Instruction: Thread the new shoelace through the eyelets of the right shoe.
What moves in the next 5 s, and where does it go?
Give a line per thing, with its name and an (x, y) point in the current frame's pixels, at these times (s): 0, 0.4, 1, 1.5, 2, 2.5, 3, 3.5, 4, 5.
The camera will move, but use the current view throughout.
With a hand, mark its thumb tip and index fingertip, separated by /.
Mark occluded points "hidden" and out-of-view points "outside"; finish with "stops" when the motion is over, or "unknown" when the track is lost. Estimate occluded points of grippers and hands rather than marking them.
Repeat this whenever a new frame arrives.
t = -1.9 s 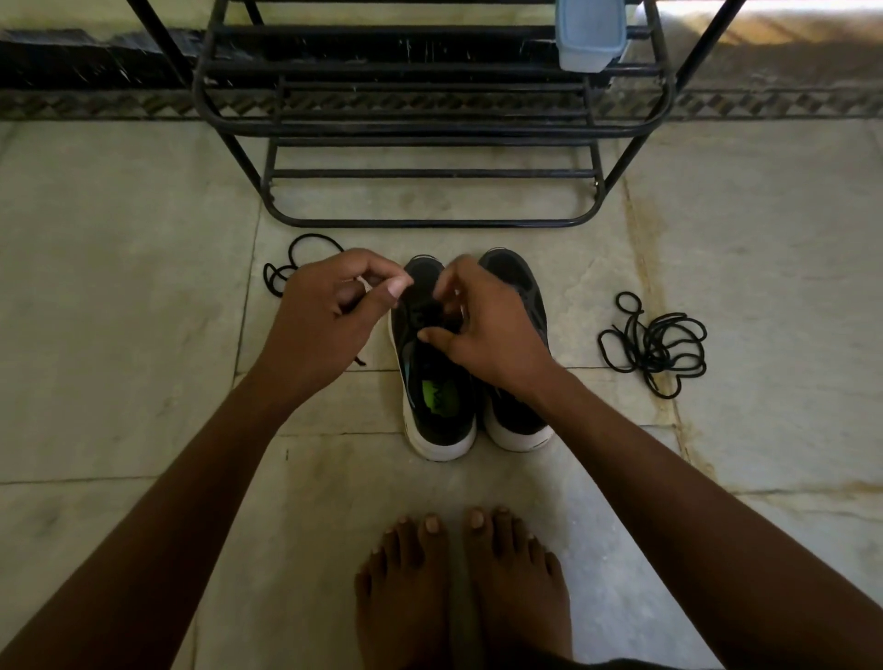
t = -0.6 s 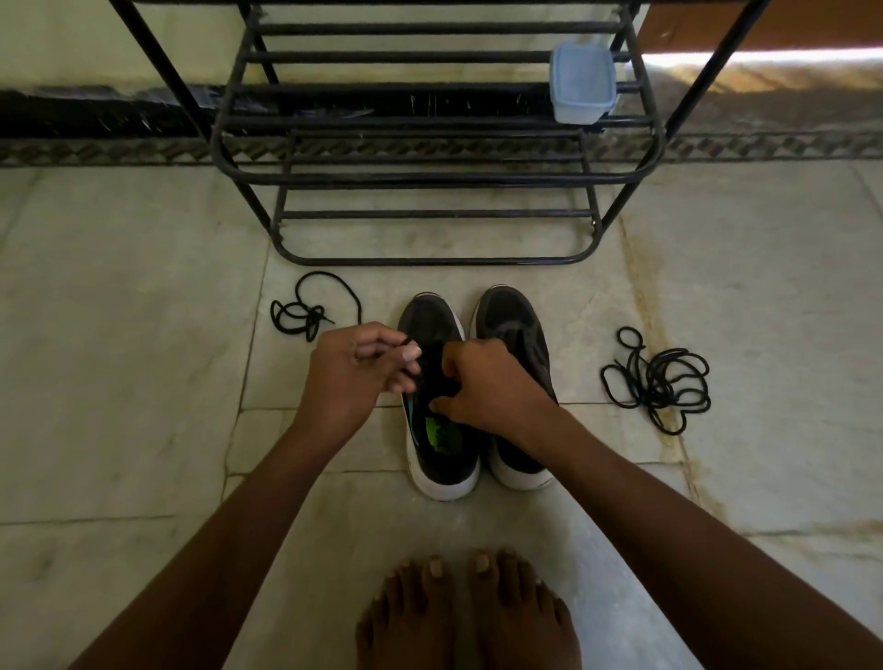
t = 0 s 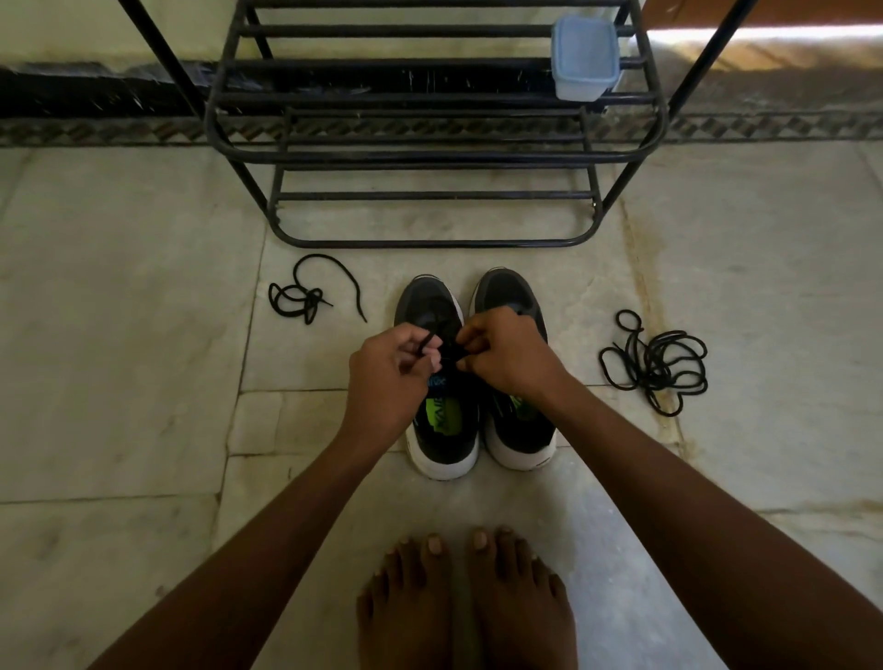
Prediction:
black shoelace: (433, 336) (430, 336) (435, 333) (436, 331) (435, 338) (439, 339) (457, 349) (459, 352) (454, 341) (461, 350)
left hand: (433, 358)/(436, 344) (440, 354)/(438, 341) (439, 351)/(442, 340) (443, 355)/(435, 342) (440, 351)/(426, 346) (443, 365)/(429, 350) (442, 376)/(436, 350) stops
right hand: (464, 363)/(460, 338) (467, 365)/(463, 336) (463, 367)/(459, 337) (475, 344)/(458, 337) (457, 342)/(447, 338) (462, 350)/(447, 315) (511, 311)/(516, 281) (503, 335)/(489, 343) (457, 339)/(479, 346) (489, 357)/(505, 359)

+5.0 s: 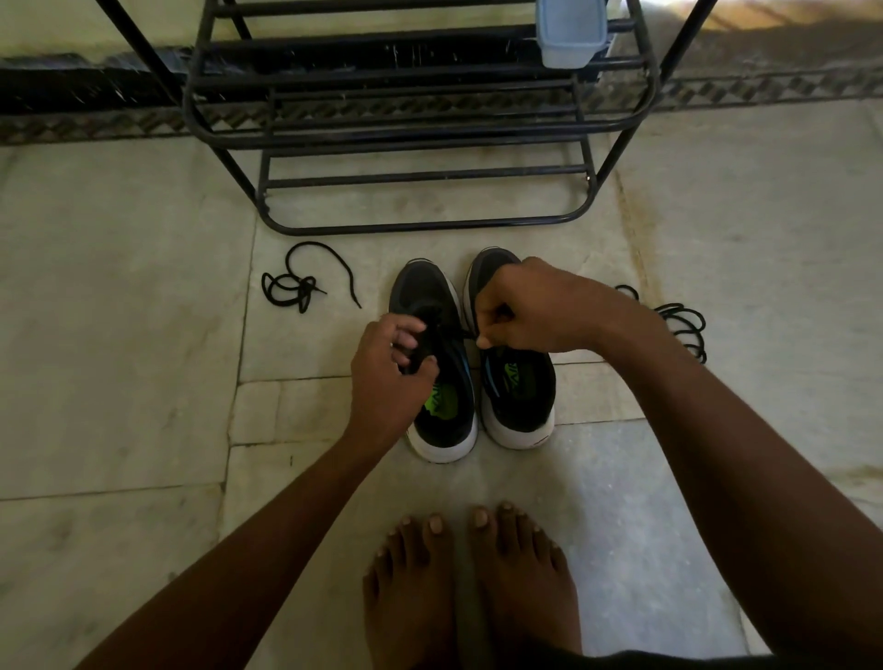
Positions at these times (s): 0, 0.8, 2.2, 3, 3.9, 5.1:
black shoelace: (453, 332) (449, 345) (478, 334) (455, 314) (433, 319) (423, 324)
left hand: (436, 360)/(423, 328) (474, 424)/(477, 414) (475, 315)/(472, 309) (406, 272)/(398, 269) (405, 354)/(411, 343) (400, 358)/(405, 340)
right hand: (480, 337)/(497, 338) (466, 344)/(459, 328) (484, 279)/(488, 278) (519, 315)/(529, 329) (443, 305)/(440, 301) (430, 338)/(416, 326)

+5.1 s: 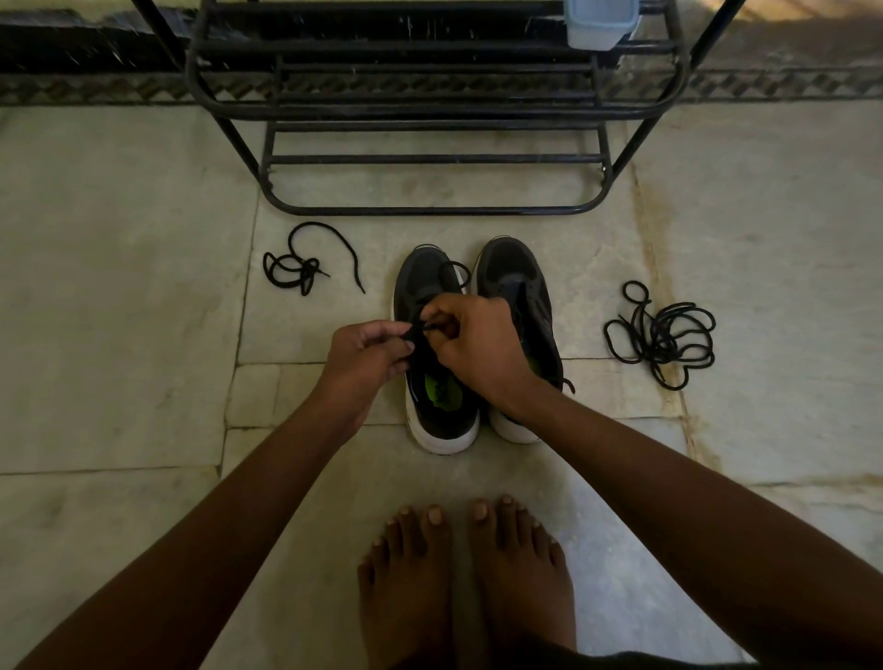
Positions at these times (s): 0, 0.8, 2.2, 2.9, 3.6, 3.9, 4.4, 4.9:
black shoelace: (430, 312) (424, 313) (412, 315) (429, 306) (425, 303) (426, 308) stops
left hand: (405, 346)/(411, 328) (402, 336)/(412, 329) (366, 294)/(380, 290) (376, 288)/(385, 291) (373, 337)/(385, 345) (383, 316)/(394, 328) (406, 337)/(409, 334) (418, 332)/(425, 320)
right hand: (437, 327)/(424, 314) (427, 331)/(430, 321) (437, 356)/(453, 313) (452, 249)/(446, 257) (456, 269)/(451, 267) (457, 298)/(460, 284) (441, 354)/(461, 344) (456, 335)/(460, 344)

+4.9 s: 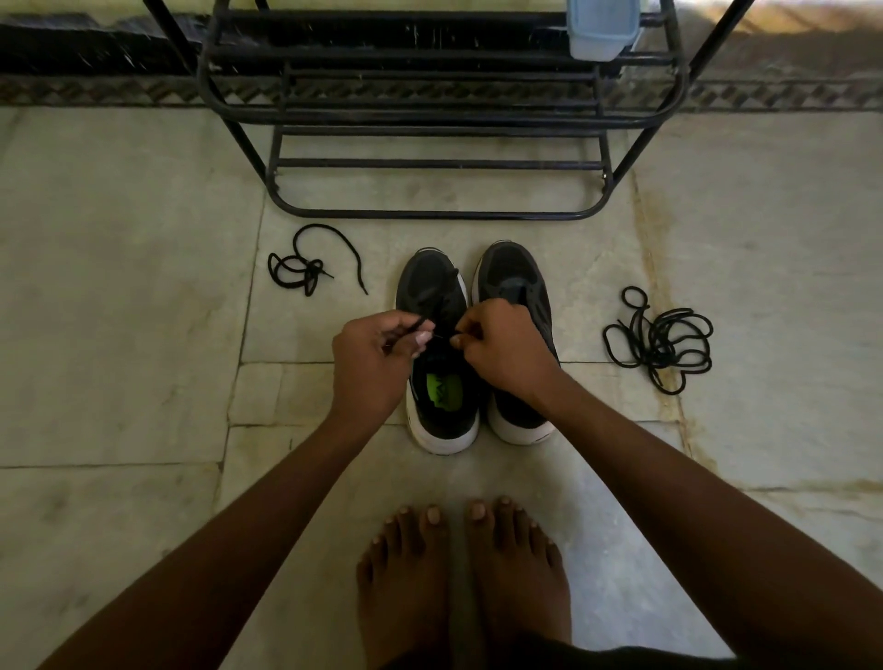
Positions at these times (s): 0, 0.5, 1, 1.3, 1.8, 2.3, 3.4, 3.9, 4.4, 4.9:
black shoelace: (433, 312) (441, 312) (443, 316) (447, 318) (447, 317) (449, 317) (466, 328) (468, 336) (471, 323) (472, 324)
left hand: (420, 333)/(427, 322) (440, 335)/(443, 326) (445, 339)/(445, 339) (441, 346)/(442, 342) (445, 338)/(438, 336) (449, 338)/(443, 336) (434, 352)/(433, 323) (433, 347)/(426, 330) (437, 347)/(427, 335) (446, 348)/(433, 324)
right hand: (457, 337)/(461, 345) (462, 338)/(462, 337) (462, 341)/(460, 338) (460, 346)/(461, 343) (469, 344)/(463, 340) (469, 343)/(462, 339) (526, 281)/(517, 277) (506, 335)/(503, 329) (501, 288)/(503, 293) (491, 288)/(491, 296)

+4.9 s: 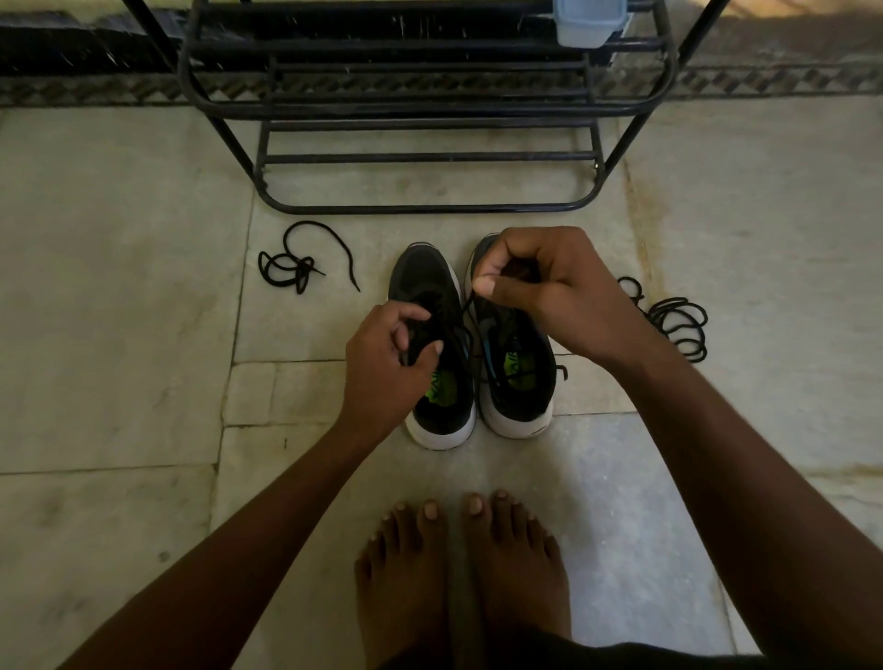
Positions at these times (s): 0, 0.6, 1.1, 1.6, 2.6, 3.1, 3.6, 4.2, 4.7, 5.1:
black shoelace: (462, 318) (464, 338) (459, 345) (466, 331) (455, 319) (435, 312) (424, 316) (417, 321) (413, 320) (405, 322)
left hand: (438, 343)/(425, 319) (460, 388)/(461, 384) (468, 460)/(473, 456) (424, 359)/(431, 327) (432, 345)/(414, 318) (404, 348)/(406, 335) (403, 352)/(400, 337) (404, 351)/(401, 337) (402, 345)/(405, 333) (397, 340)/(405, 335)
right hand: (481, 281)/(481, 289) (484, 290)/(498, 305) (477, 323)/(474, 297) (473, 274)/(475, 281) (476, 288)/(480, 313) (447, 327)/(440, 333) (423, 330)/(423, 330) (423, 341)/(423, 338) (425, 336)/(420, 335) (426, 351)/(419, 337)

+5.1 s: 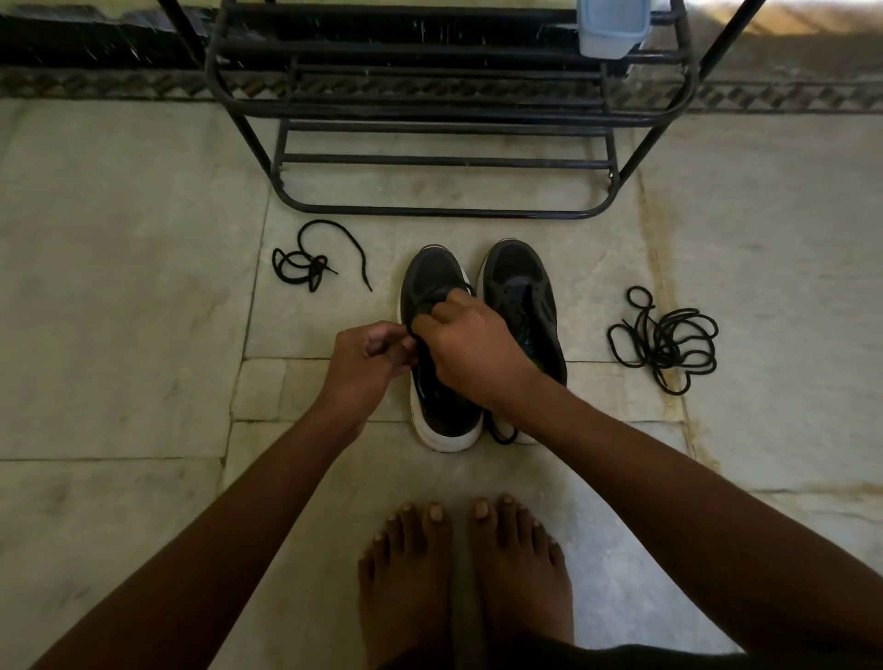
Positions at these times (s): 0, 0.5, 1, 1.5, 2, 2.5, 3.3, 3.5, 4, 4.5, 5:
black shoelace: (418, 323) (422, 330) (420, 329) (427, 328) (427, 328) (437, 315) (441, 311) (442, 309) (444, 285) (448, 296) (441, 296)
left hand: (409, 341)/(418, 337) (412, 339)/(421, 333) (364, 308)/(368, 303) (386, 312)/(388, 321) (387, 311)/(389, 332) (390, 275)/(410, 274) (402, 225)/(415, 228) (403, 217)/(403, 191) (400, 167)/(416, 157) (415, 156)/(414, 140) (412, 152)/(407, 137)
right hand: (438, 353)/(431, 339) (443, 333)/(435, 330) (438, 360)/(448, 315) (453, 356)/(463, 335) (466, 362)/(476, 349) (491, 267)/(480, 276) (512, 187)/(489, 223) (513, 175)/(484, 186) (490, 149)/(469, 185) (479, 150)/(470, 151) (458, 164)/(454, 158)

